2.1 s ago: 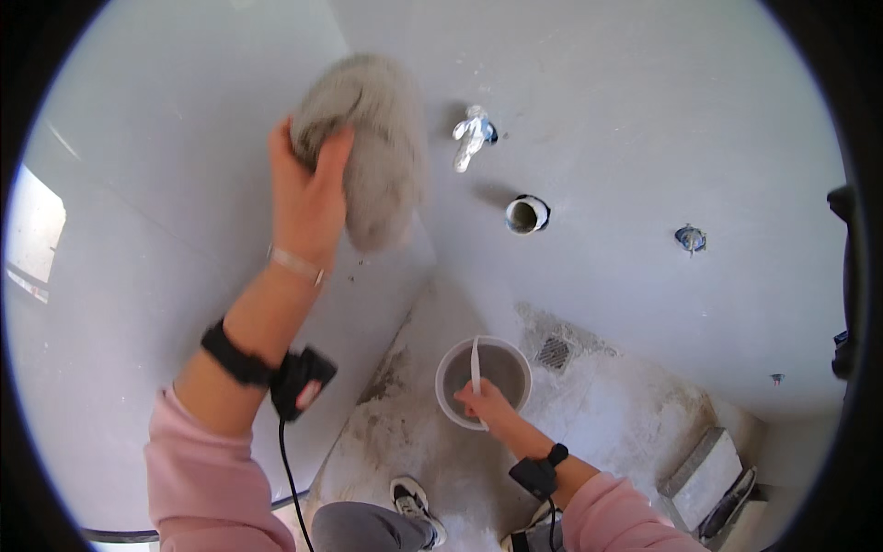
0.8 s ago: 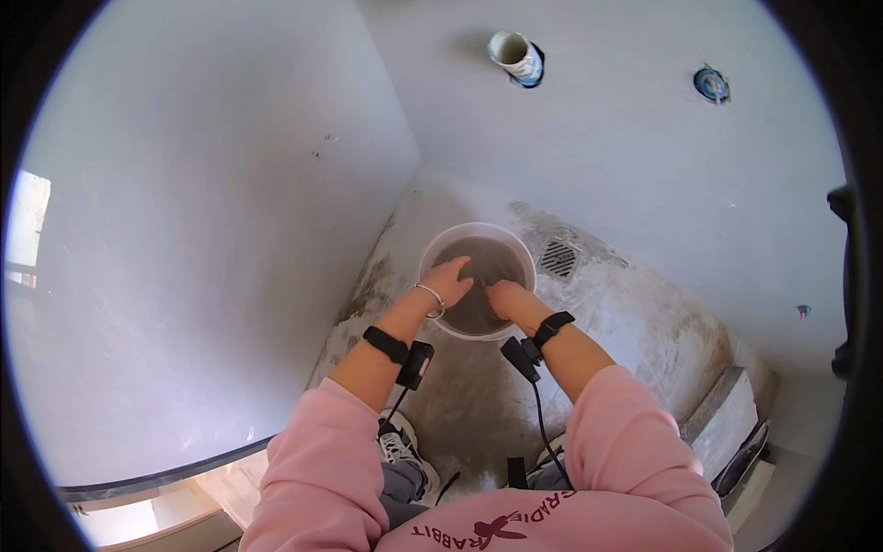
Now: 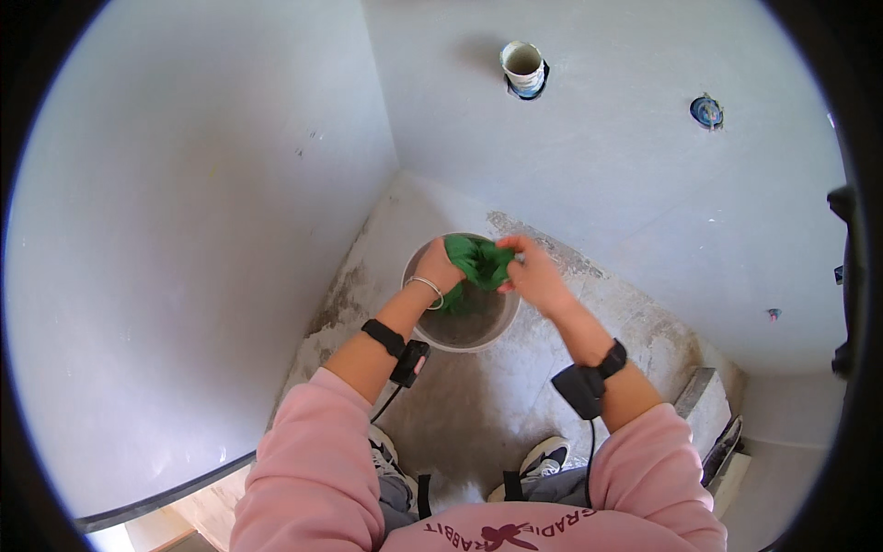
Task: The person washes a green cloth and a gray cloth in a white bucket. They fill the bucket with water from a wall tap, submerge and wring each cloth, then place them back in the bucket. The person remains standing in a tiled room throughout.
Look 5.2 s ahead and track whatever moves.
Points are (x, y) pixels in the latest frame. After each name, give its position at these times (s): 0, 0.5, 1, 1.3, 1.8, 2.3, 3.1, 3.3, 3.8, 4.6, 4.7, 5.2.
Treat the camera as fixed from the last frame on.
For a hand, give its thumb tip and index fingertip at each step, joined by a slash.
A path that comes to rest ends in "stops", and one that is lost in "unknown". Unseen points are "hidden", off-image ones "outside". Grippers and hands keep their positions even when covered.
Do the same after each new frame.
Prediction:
white plastic bucket: (461, 295) (461, 295) (461, 295) (461, 295) (461, 295) (461, 295) (461, 295) (461, 295) (576, 335) (667, 510) (654, 527) outside
green cloth: (476, 262) (453, 290) (441, 255) (458, 265) (464, 267) (457, 254) (459, 281) (401, 294) (383, 307) (474, 326) (477, 322) (484, 304)
left hand: (467, 267)/(462, 248) (448, 305)/(443, 283) (415, 223)/(426, 223) (446, 233)/(456, 226) (446, 232)/(450, 236) (419, 224)/(469, 232) (475, 278)/(471, 284) (390, 258)/(392, 263) (376, 271)/(382, 284) (485, 296)/(481, 306) (489, 293)/(485, 304) (491, 270)/(491, 281)
right hand: (512, 266)/(499, 249) (474, 284)/(461, 295) (483, 244)/(463, 242) (489, 250)/(462, 255) (477, 240)/(483, 242) (454, 273)/(460, 264) (463, 343)/(455, 339) (501, 305)/(520, 282) (533, 344)/(523, 350) (657, 537)/(643, 540) (652, 548)/outside outside

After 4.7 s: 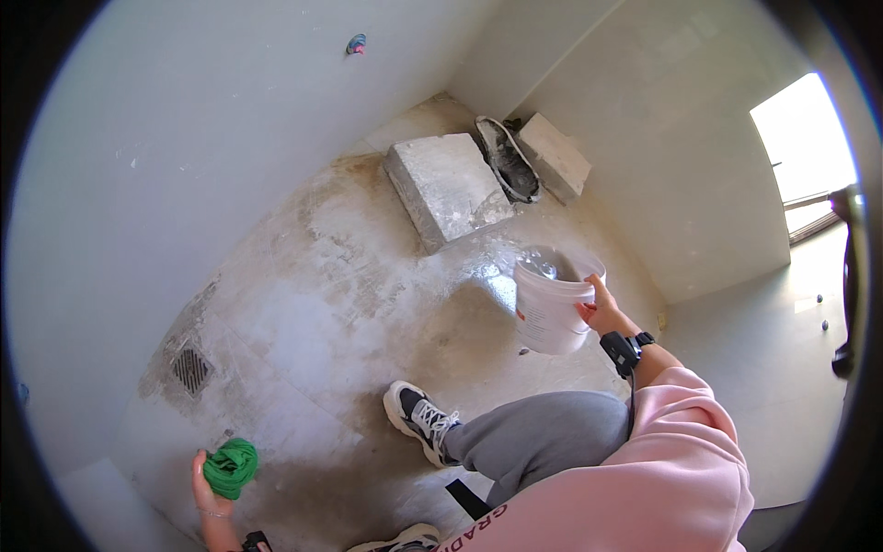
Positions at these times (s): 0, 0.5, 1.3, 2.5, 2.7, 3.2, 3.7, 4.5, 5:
white plastic bucket: (557, 298) (574, 330) (667, 300) hidden hidden hidden (118, 499) (120, 523) (120, 523)
green cloth: (230, 468) (204, 476) (201, 477) hidden hidden hidden hidden hidden hidden
left hand: (200, 450)/(213, 454) (169, 461)/(181, 463) (161, 465)/(173, 463) unknown
right hand: (587, 278)/(585, 290) (621, 310)/(611, 319) (633, 279)/(658, 282) unknown

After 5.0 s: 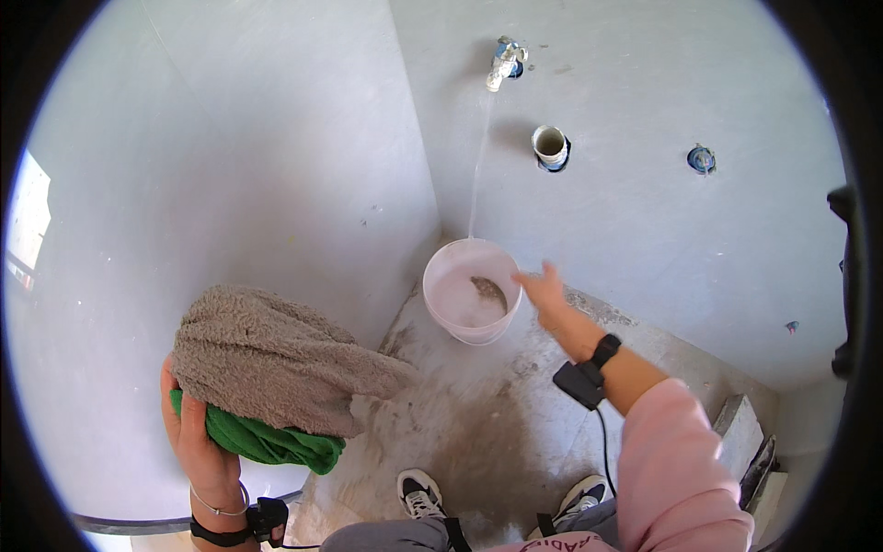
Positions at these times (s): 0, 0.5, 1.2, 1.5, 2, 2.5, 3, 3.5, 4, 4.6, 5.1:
white plastic bucket: (472, 290) (489, 311) (478, 266) (461, 281) (612, 319) (621, 343) (470, 274) (451, 297) (451, 297) (455, 308) (475, 277)
green cloth: (265, 437) (282, 444) (292, 455) (295, 463) (307, 447) (322, 446) (316, 456) (316, 457) (309, 447) (311, 453) (320, 450)
gray cloth: (280, 362) (296, 371) (304, 388) (309, 399) (316, 390) (333, 389) (325, 401) (334, 400) (319, 393) (318, 397) (328, 397)
wall tap handle: (517, 52) (517, 52) (517, 52) (517, 52) (517, 52) (517, 52) (517, 52) (517, 52) (533, 59) (542, 58) (542, 58)
left hand: (188, 381)/(188, 342) (212, 389)/(214, 354) (230, 407)/(231, 377) (236, 416)/(237, 383) (256, 402)/(259, 375) (274, 401)/(276, 375) (271, 413)/(270, 387) (273, 412)/(273, 389) (265, 404)/(266, 382) (267, 410)/(267, 390) (278, 411)/(278, 388)
right hand: (513, 275)/(542, 266) (508, 271)/(515, 290) (512, 283)/(506, 291) (493, 261)/(496, 278) (554, 340)/(576, 308) (595, 319)/(626, 319) (490, 271)/(495, 282) (503, 221)/(526, 193) (539, 61)/(536, 59) (487, 321)/(500, 324) (497, 288)/(506, 290)

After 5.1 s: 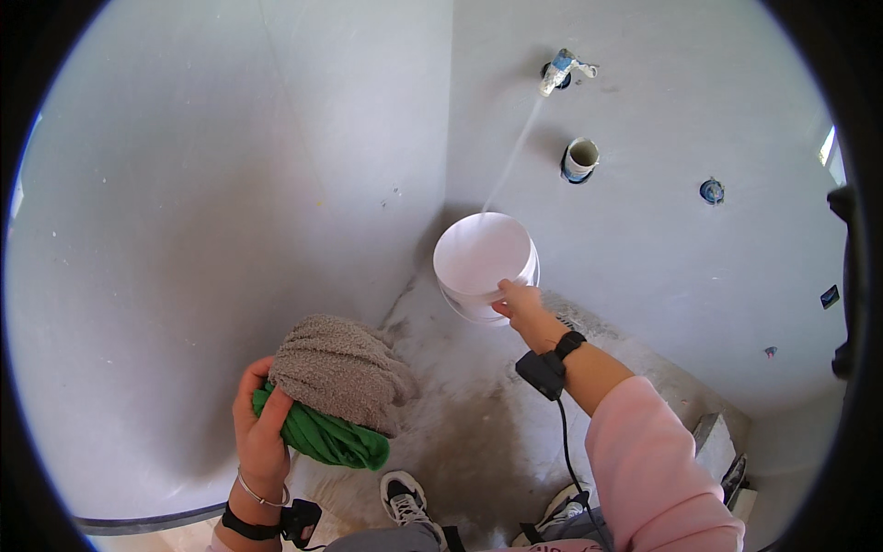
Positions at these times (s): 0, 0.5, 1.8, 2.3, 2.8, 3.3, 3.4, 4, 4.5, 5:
white plastic bucket: (486, 266) (487, 255) (461, 240) (477, 247) (504, 249) (496, 247) (491, 244) (486, 266) (480, 283) (538, 298)
green cloth: (328, 433) (319, 442) (305, 443) (307, 444) (291, 460) (293, 462) (292, 461) (303, 454) (315, 448) (314, 446)
gray cloth: (341, 373) (336, 380) (314, 384) (320, 383) (301, 399) (305, 399) (305, 398) (316, 395) (330, 392) (327, 391)
left hand: (283, 386)/(283, 361) (272, 392)/(271, 367) (263, 397)/(262, 378) (266, 398)/(265, 376) (246, 414)/(244, 392) (248, 415)/(246, 393) (248, 414)/(246, 392) (259, 408)/(258, 388) (274, 405)/(273, 385) (279, 405)/(278, 384)
right hand: (499, 282)/(505, 285) (509, 276)/(515, 281) (490, 183)/(494, 200) (521, 200)/(518, 201) (548, 198)/(543, 198) (540, 188)/(543, 190) (539, 189)/(537, 192) (515, 248)/(515, 262) (494, 247)/(505, 261) (500, 294)/(526, 273)

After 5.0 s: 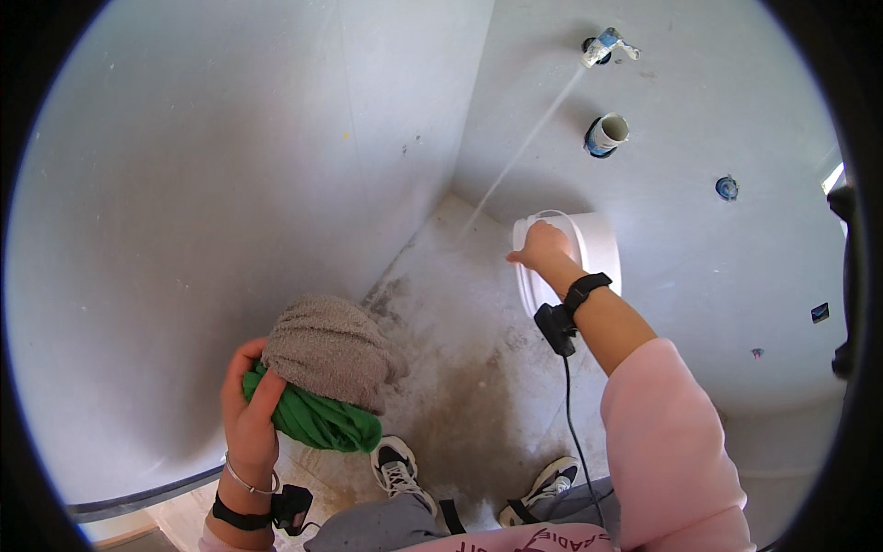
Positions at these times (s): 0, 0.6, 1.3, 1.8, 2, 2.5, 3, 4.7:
white plastic bucket: (568, 262) (487, 232) (522, 264) (522, 264) (522, 264) (522, 264) (456, 270) (460, 227)
green cloth: (319, 417) (318, 420) (316, 412) (333, 390) (375, 368) (419, 303) (439, 265) (439, 265)
gray cloth: (333, 352) (330, 350) (349, 347) (360, 320) (414, 295) (595, 262) (692, 321) (661, 294)
left hand: (276, 368)/(275, 343) (276, 368)/(272, 343) (277, 363)/(272, 336) (287, 333)/(290, 304) (344, 294)/(348, 266) (426, 246)/(417, 241) (416, 298)/(417, 308) outside
right hand: (509, 260)/(535, 241) (512, 246)/(516, 257) (567, 193)/(579, 183) (550, 146)/(548, 125) (463, 308)/(450, 219) (628, 270)/(618, 219) (728, 332)/(722, 293) (698, 350)/(700, 303)

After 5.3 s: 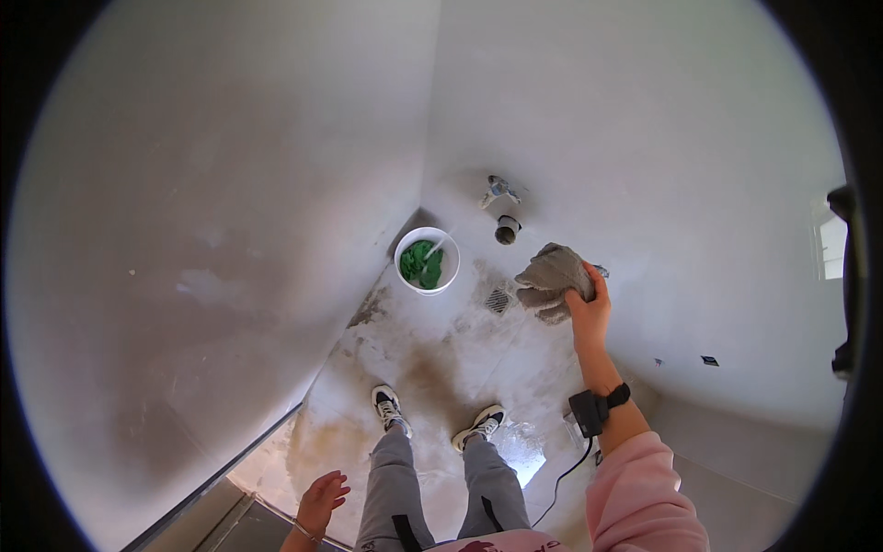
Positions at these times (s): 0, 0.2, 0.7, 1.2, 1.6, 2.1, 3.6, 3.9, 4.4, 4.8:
gray cloth: (553, 279) (544, 254) (501, 230) (501, 228) stops
left hand: (335, 482)/(338, 475) (326, 486)/(329, 479) (317, 488)/(319, 483) (315, 484)/(318, 478) (319, 476)/(323, 469) (351, 469)/(355, 460) (371, 439)/(381, 431) (365, 374)/(390, 361) (393, 375)/(402, 369) (361, 380)/(360, 368)
right hand: (572, 291)/(582, 265) (557, 259)/(570, 236) (515, 233)/(509, 214) (510, 240)/(504, 213) (539, 294)/(555, 278) (543, 387)/(545, 380) (546, 394)/(542, 387) (550, 396)/(544, 389) (555, 399)/(548, 392) (558, 402)/(551, 395)

